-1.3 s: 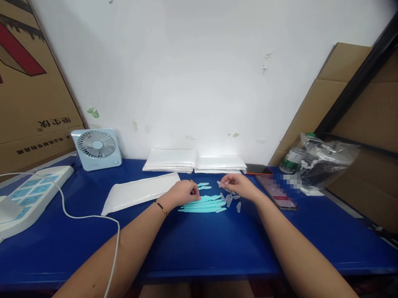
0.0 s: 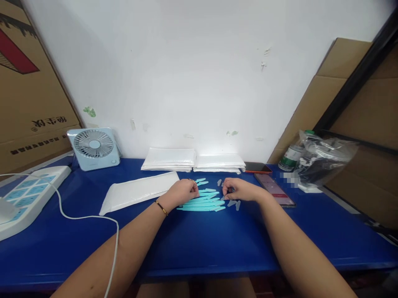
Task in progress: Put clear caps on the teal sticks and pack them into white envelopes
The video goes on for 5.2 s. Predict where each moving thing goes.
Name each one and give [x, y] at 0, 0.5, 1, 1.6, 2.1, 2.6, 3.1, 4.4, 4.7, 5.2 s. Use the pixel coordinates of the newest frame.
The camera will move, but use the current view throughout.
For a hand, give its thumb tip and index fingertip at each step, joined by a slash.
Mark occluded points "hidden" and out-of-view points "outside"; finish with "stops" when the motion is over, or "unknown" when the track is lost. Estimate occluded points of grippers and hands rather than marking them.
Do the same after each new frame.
teal stick: [201, 195] [202, 191] [200, 190] [197, 184] hidden hidden hidden hidden hidden hidden
teal stick: hidden hidden hidden hidden [201, 190] [197, 180] [198, 180] hidden hidden hidden
clear cap: [223, 198] [219, 189] [219, 188] hidden hidden hidden hidden hidden hidden hidden
left hand: [199, 194]/[197, 196] [199, 191]/[196, 193] [196, 189]/[194, 191] [197, 187]/[196, 186] [199, 195]/[197, 198] [193, 183]/[194, 185] [195, 182]/[196, 185] [197, 188]/[196, 192] [199, 188]/[197, 191] [204, 199]/[201, 195]
right hand: [225, 198]/[225, 196] [220, 189]/[220, 190] [223, 186]/[222, 187] [221, 180]/[218, 181] [220, 186]/[220, 187] [221, 182]/[219, 183] [219, 182]/[217, 183] [225, 186]/[224, 187] [219, 187]/[219, 188] [234, 190]/[230, 188]

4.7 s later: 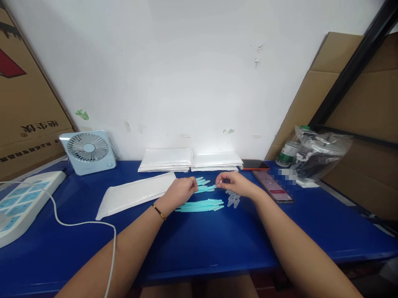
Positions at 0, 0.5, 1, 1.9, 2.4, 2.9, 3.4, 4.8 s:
teal stick: hidden [203, 202] [202, 189] [199, 188] hidden hidden hidden hidden
teal stick: hidden hidden hidden hidden [203, 201] [203, 193] [197, 187] hidden
clear cap: hidden hidden [221, 183] [212, 185] hidden hidden hidden hidden
clear cap: hidden hidden hidden hidden [230, 194] [223, 190] hidden hidden
left hand: [197, 188]/[195, 191] [202, 199]/[199, 195] [198, 189]/[196, 194] [196, 185]/[195, 187] [200, 202]/[198, 203] [198, 192]/[197, 196] [197, 190]/[198, 185] [199, 187]/[196, 188]
right hand: [217, 186]/[217, 187] [232, 188]/[229, 187] [226, 185]/[225, 185] [219, 186]/[218, 185] [232, 195]/[231, 193] [225, 190]/[224, 190] [222, 187]/[219, 185] [217, 180]/[218, 178]

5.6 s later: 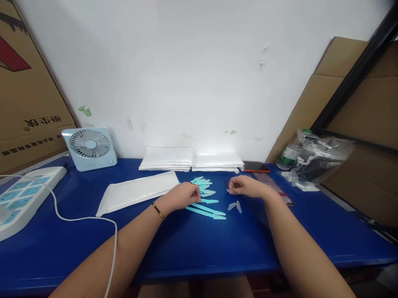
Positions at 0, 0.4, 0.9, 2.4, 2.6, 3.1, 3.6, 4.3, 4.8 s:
teal stick: [202, 200] [201, 187] [203, 186] hidden hidden hidden hidden hidden hidden
teal stick: [206, 209] [206, 209] [206, 209] [203, 194] [201, 187] hidden hidden hidden hidden
teal stick: [204, 213] [204, 213] [204, 213] [204, 213] [204, 213] [203, 199] [205, 196] hidden hidden
clear cap: [229, 190] [219, 185] [211, 185] hidden hidden hidden hidden hidden hidden
clear cap: [232, 206] [232, 206] [232, 206] [214, 194] [216, 189] hidden hidden hidden hidden
clear cap: [239, 207] [239, 207] [239, 207] [239, 207] [239, 207] [225, 202] [213, 197] hidden hidden
left hand: [201, 200]/[198, 201] [199, 185]/[196, 191] [201, 186]/[199, 191] [201, 193]/[199, 195] [200, 192]/[201, 188] [202, 200]/[200, 201] [204, 200]/[201, 193] [200, 202]/[200, 196] [204, 199]/[205, 193]
right hand: [230, 193]/[232, 192] [223, 187]/[222, 188] [215, 191]/[214, 190] [216, 198]/[216, 195] [223, 196]/[219, 191] [230, 207]/[229, 204] [216, 201]/[215, 196] [214, 202]/[213, 194] [221, 173]/[210, 168]

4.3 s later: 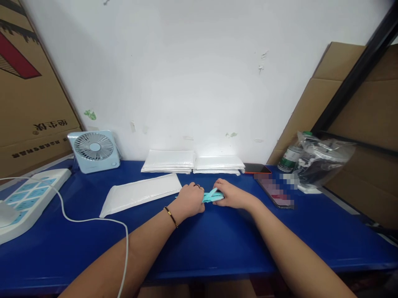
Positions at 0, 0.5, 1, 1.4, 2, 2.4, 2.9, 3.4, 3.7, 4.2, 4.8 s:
white padded envelope: [141, 192] [141, 192] [141, 192] [141, 192] [141, 192] [141, 192] [135, 196] [175, 174] [183, 192] [193, 213] [196, 213]
bunch of capped teal sticks: [208, 197] [211, 195] [215, 189] [217, 187] [215, 187] [205, 195] [214, 183] [237, 175] [244, 191] [245, 211] [226, 213]
left hand: [202, 204]/[201, 198] [205, 201]/[206, 195] [226, 207]/[226, 198] [223, 205]/[223, 198] [215, 198]/[211, 200] [203, 198]/[202, 191] [192, 182]/[186, 170] [167, 181]/[169, 178] [163, 194]/[150, 180] [200, 238]/[214, 196] [220, 227]/[221, 207]
right hand: [216, 204]/[214, 196] [222, 175]/[211, 170] [207, 199]/[204, 182] [207, 192]/[211, 183] [215, 187]/[217, 171] [208, 197]/[207, 195] [211, 186]/[213, 187] [230, 178]/[231, 179] [242, 195]/[244, 194] [251, 215]/[249, 212] [231, 207]/[226, 197]

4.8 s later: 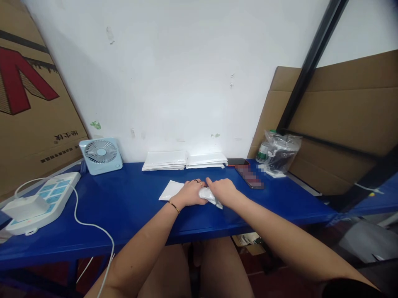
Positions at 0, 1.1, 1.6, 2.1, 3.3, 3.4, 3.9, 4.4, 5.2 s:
white padded envelope: [189, 195] [187, 194] [191, 195] [189, 198] [181, 197] [181, 196] [180, 194] [177, 192] [207, 155]
bunch of capped teal sticks: [211, 194] [211, 204] [209, 209] [199, 216] hidden hidden hidden hidden hidden
left hand: [207, 203]/[208, 190] [197, 208]/[207, 190] [206, 223]/[204, 216] [189, 223]/[192, 227] [176, 223]/[179, 224] [174, 218]/[176, 221] [173, 211]/[172, 208] [170, 207]/[171, 201] [172, 191]/[170, 186]
right hand: [214, 189]/[211, 182] [216, 190]/[208, 186] [215, 217]/[208, 198] [205, 222]/[197, 204] [196, 219]/[194, 209] [196, 222]/[195, 213] [193, 207]/[195, 202] [180, 219]/[181, 209] [220, 152]/[221, 151]

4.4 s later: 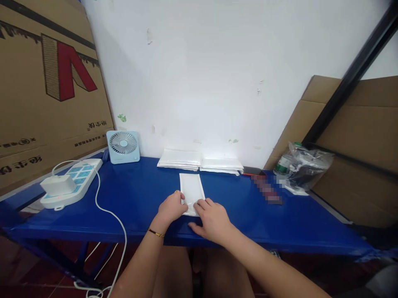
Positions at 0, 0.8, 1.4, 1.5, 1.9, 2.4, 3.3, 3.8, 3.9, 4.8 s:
white padded envelope: [192, 192] [222, 160] stops
white padded envelope: hidden [180, 155] [180, 155] [180, 155] [178, 156] [188, 169] [196, 157] [190, 164] [187, 166] [152, 143]
bunch of uncapped teal sticks: hidden hidden hidden hidden hidden hidden [218, 178] [212, 181] [211, 183] [213, 187]
left hand: [183, 206]/[184, 200] [188, 190]/[185, 185] [189, 191]/[185, 184] [190, 191]/[186, 184] [190, 192]/[185, 185] [183, 164]/[187, 160] [196, 149]/[189, 145] [187, 154]/[181, 150] [184, 154]/[177, 151] [156, 135]/[150, 129]
right hand: [193, 221]/[195, 210] [237, 158]/[238, 158] [201, 155]/[199, 155] [200, 157]/[197, 155] [195, 156]/[195, 157] [210, 166]/[208, 169] [218, 167]/[216, 175] [217, 172]/[219, 180] [216, 173]/[218, 180] [201, 183]/[199, 182]

